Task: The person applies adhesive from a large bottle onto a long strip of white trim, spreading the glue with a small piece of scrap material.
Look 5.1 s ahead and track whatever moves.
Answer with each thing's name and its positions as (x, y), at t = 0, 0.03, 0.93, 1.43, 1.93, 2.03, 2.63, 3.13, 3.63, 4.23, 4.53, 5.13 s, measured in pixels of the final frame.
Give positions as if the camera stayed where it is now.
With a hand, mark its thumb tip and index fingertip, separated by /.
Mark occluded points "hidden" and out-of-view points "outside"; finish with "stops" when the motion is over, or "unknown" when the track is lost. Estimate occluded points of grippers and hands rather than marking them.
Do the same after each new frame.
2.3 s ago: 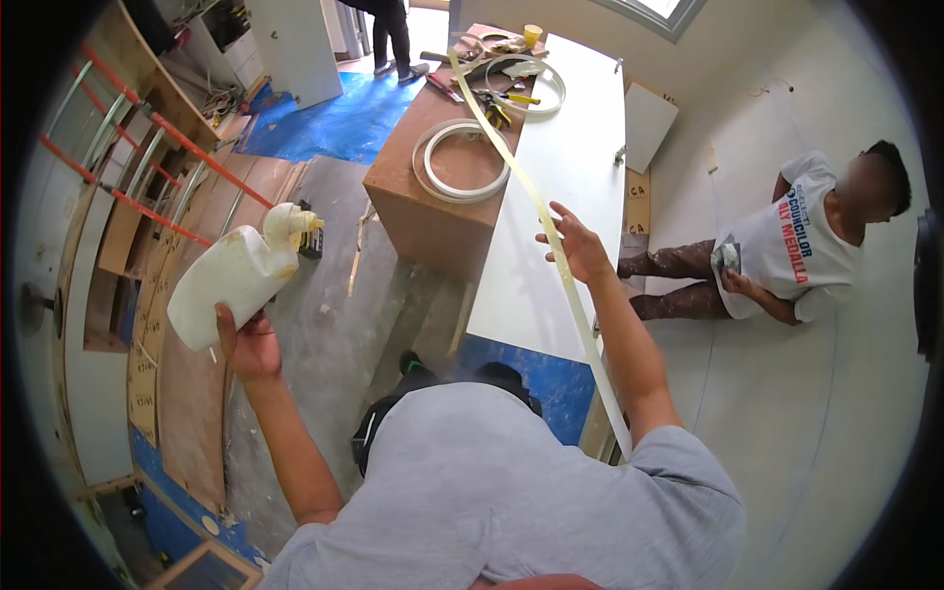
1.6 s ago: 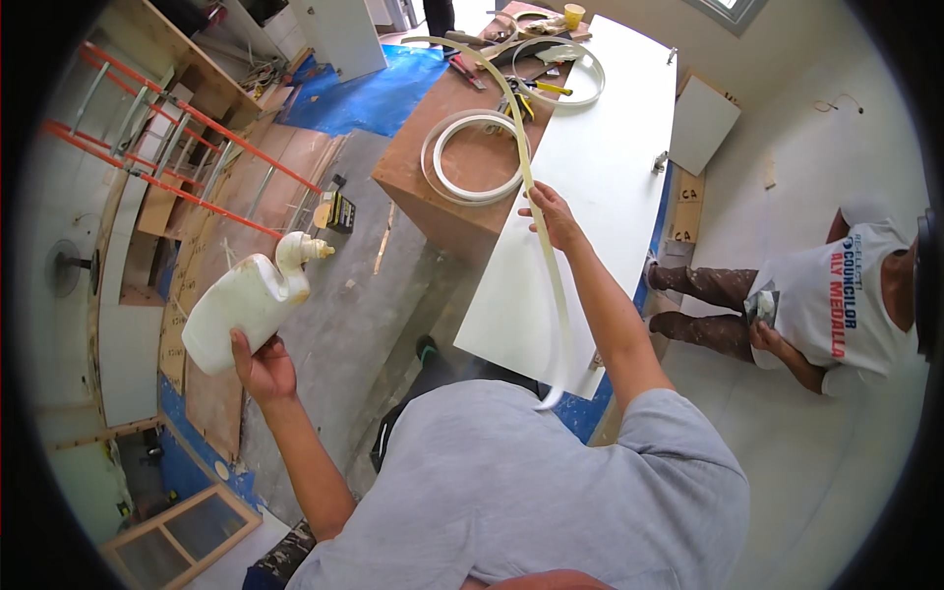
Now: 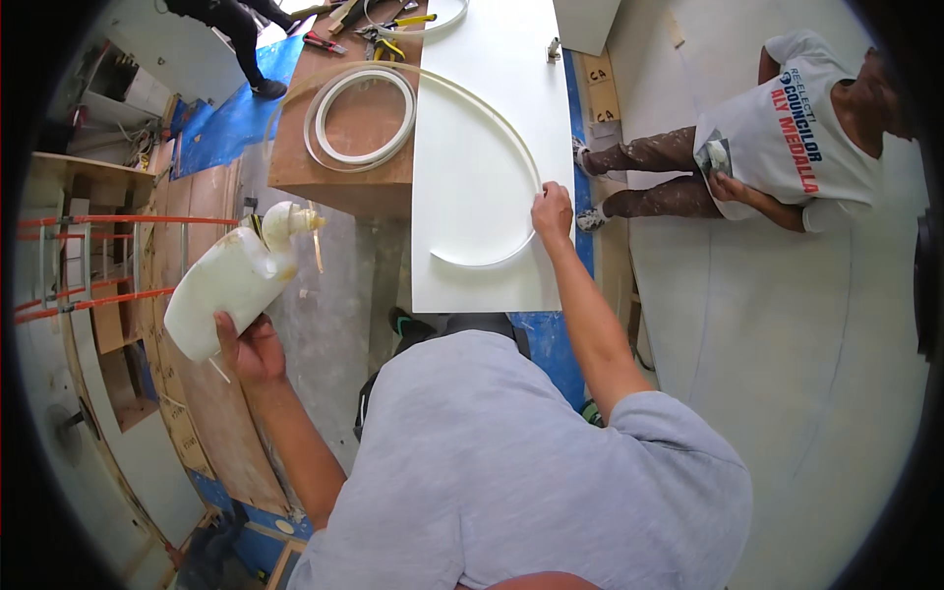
white plastic glue bottle with bent neck: (233, 286) (234, 282) (408, 212) (429, 193) (444, 191) (427, 172) (433, 166) (425, 170) (423, 178) (426, 182) (434, 184) (448, 190)
long white edge trim strip: (479, 100) (480, 100) (466, 125) (474, 128) (478, 134) (475, 127) (473, 121) (474, 123) (474, 129) stops
left hand: (214, 316)/(217, 289) (216, 313)/(220, 286) (394, 227)/(385, 212) (427, 207)/(406, 181) (440, 200)/(419, 170) (433, 187)/(411, 161) (440, 179)/(415, 155) (427, 185)/(403, 159) (425, 191)/(396, 163) (424, 193)/(398, 164) (433, 201)/(407, 171) (451, 211)/(430, 182)
right hand: (536, 192)/(547, 185) (538, 193)/(548, 186) (545, 201)/(518, 199) (557, 200)/(528, 196) (560, 197)/(534, 194) (561, 196)/(533, 191) (562, 193)/(534, 189) (563, 195)/(536, 190) (563, 196)/(536, 193) (562, 199)/(533, 191) (563, 200)/(533, 192) (550, 198)/(530, 192)

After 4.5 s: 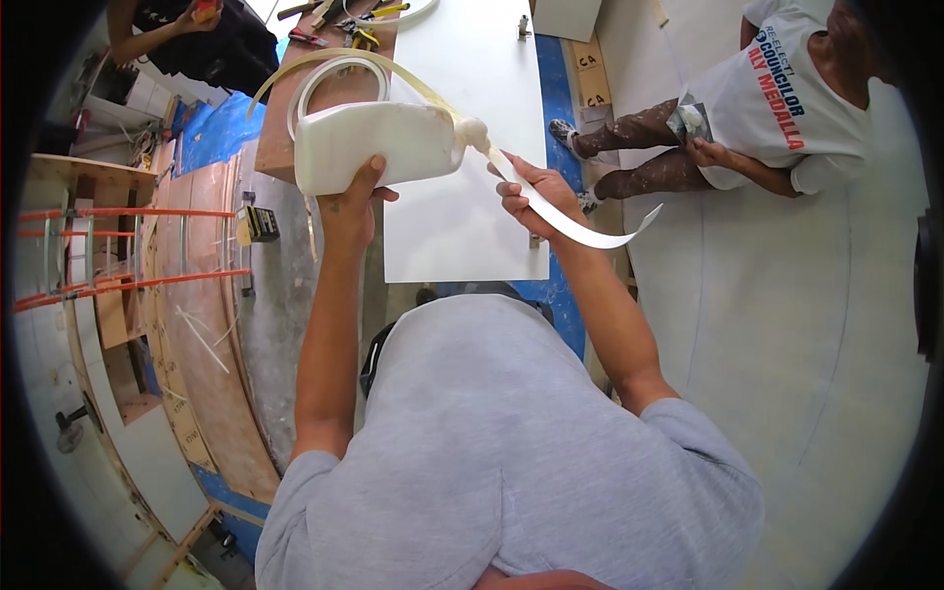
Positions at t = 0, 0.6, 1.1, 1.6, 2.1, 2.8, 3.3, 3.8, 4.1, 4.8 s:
white plastic glue bottle with bent neck: (382, 145) (395, 148) (401, 155) (390, 160) (396, 174) (313, 219) (291, 274) (291, 266) (291, 274) (361, 192)
long white edge trim strip: (438, 100) (433, 102) (435, 105) (439, 107) (442, 115) (451, 110) (450, 86) (450, 81) (450, 68) (471, 84)
left hand: (379, 158)/(360, 135) (396, 167)/(380, 144) (404, 174)/(387, 150) (391, 177)/(373, 149) (395, 191)/(380, 163) (300, 238)/(295, 224) (278, 289)/(276, 274) (280, 281)/(275, 260) (281, 287)/(272, 271) (344, 204)/(353, 191)
right hand: (520, 160)/(492, 156) (510, 162)/(491, 157) (507, 166)/(490, 158) (511, 165)/(494, 160) (508, 169)/(490, 165) (517, 177)/(508, 187) (515, 178)/(533, 172) (476, 211)/(491, 212) (496, 192)/(501, 189) (518, 183)/(525, 173)

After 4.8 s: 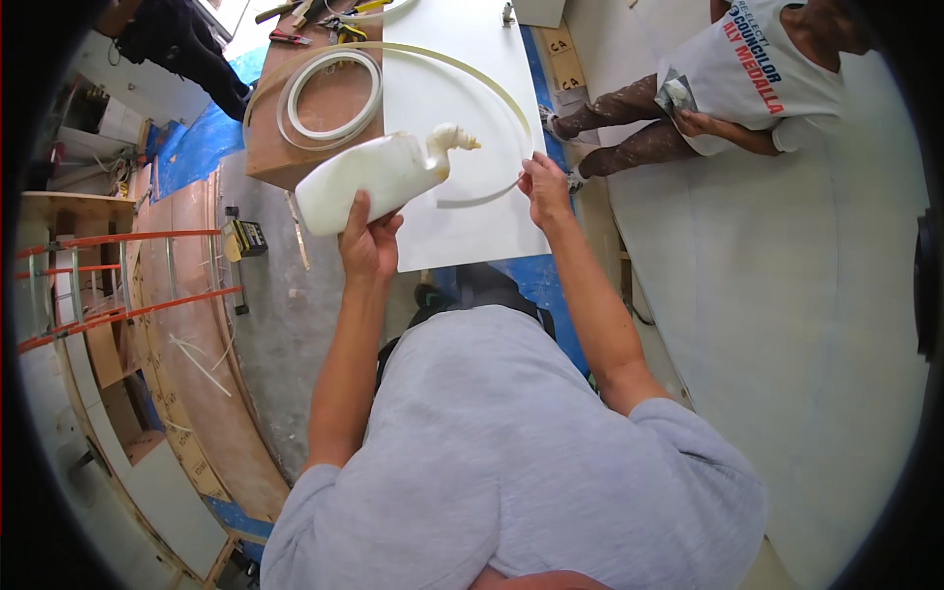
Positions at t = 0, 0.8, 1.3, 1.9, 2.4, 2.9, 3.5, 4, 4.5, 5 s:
white plastic glue bottle with bent neck: (376, 178) (465, 136) (489, 121) (481, 104) (491, 107) (485, 118) (483, 121) (506, 128) (513, 128) (501, 127)
long white edge trim strip: (469, 69) (449, 56) (468, 58) (461, 56) (463, 59) (463, 60) (462, 63) (472, 66) stops
left hand: (360, 191)/(366, 179) (465, 145)/(445, 131) (491, 127)/(471, 116) (483, 110)/(464, 98) (491, 110)/(471, 98) (485, 122)/(466, 112) (486, 128)/(467, 117) (513, 138)/(491, 123) (519, 135)/(498, 120) (506, 134)/(484, 120)
right hand: (524, 160)/(527, 151) (559, 138)/(539, 135) (574, 129)/(553, 126) stops

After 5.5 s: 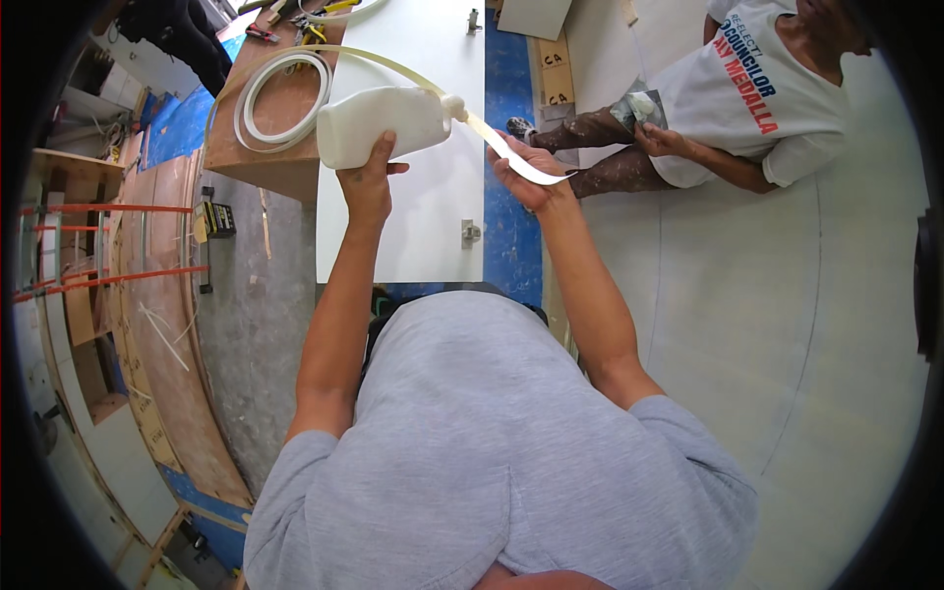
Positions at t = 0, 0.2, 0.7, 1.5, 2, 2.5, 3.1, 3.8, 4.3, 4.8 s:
white plastic glue bottle with bent neck: (386, 124) (388, 126) (404, 138) (413, 159) (400, 145) (398, 140) (405, 137) (408, 131) (409, 148) (406, 152)
left hand: (391, 133)/(379, 120) (389, 133)/(377, 119) (400, 144)/(387, 129) (409, 166)/(403, 148) (402, 155)/(389, 138) (396, 150)/(382, 132) (401, 147)/(386, 128) (405, 147)/(393, 131) (400, 160)/(384, 136) (395, 161)/(379, 139)
right hand: (513, 136)/(495, 132) (515, 135)/(496, 131) (514, 136)/(497, 133) (508, 130)/(490, 126) (507, 132)/(489, 128) (507, 128)/(489, 123) (503, 129)/(485, 127) (503, 127)/(485, 121) (506, 115)/(487, 111) (506, 115)/(485, 109)

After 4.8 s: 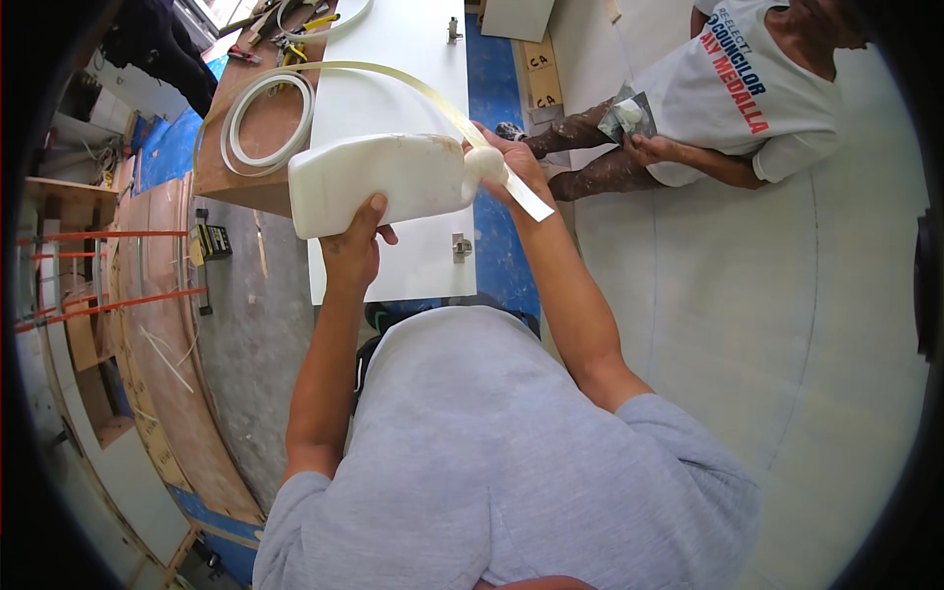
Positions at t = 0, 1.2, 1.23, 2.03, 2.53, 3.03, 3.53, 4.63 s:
white plastic glue bottle with bent neck: (388, 181) (399, 196) (397, 190) (391, 201) (403, 214) (413, 209) (411, 201) (407, 200)
left hand: (377, 192)/(361, 169) (390, 208)/(376, 179) (390, 208)/(376, 179) (383, 225)/(362, 182) (387, 226)/(372, 186) (399, 225)/(388, 183) (400, 225)/(388, 184) (397, 220)/(381, 180)

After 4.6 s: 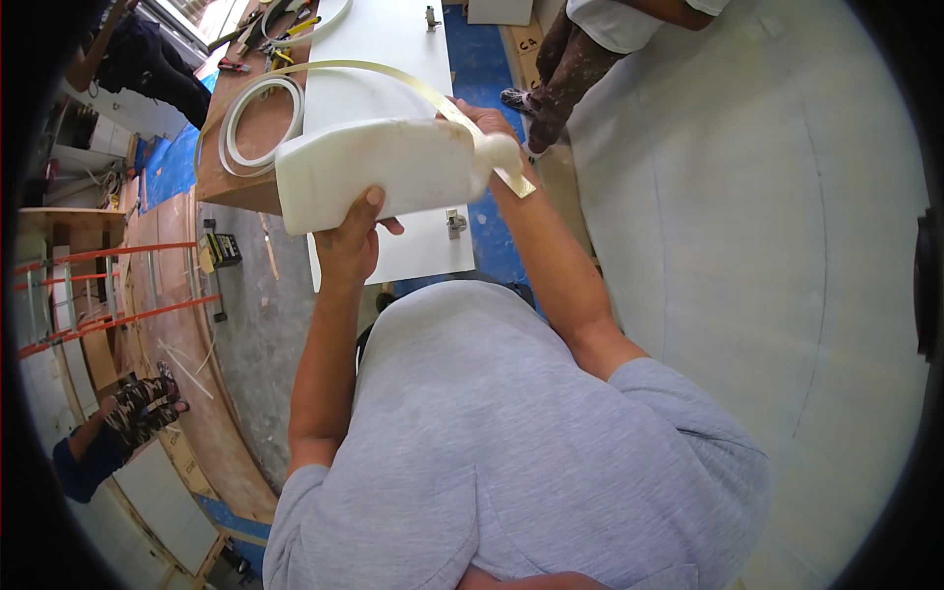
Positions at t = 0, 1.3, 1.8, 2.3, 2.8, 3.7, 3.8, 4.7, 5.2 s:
white plastic glue bottle with bent neck: (386, 171) (357, 170) (362, 177) (362, 161) (358, 163) (305, 264) (300, 284) (425, 245) (550, 186)
long white edge trim strip: (366, 65) (363, 65) (362, 62) (359, 60) (357, 65) (328, 74) stops
left hand: (377, 189)/(363, 156) (349, 185)/(333, 158) (348, 192)/(335, 162) (355, 176)/(339, 151) (351, 177)/(336, 153) (283, 285)/(301, 264) (280, 303)/(297, 282) (383, 267)/(445, 295) (360, 359)/(363, 362)
right hand: (459, 98)/(439, 101) (461, 102)/(440, 104) (457, 99)/(439, 101) (457, 98)/(438, 98) (460, 100)/(439, 101) (452, 135)/(445, 139) (451, 147)/(445, 147) (392, 294)/(438, 195) (530, 211)/(579, 135)

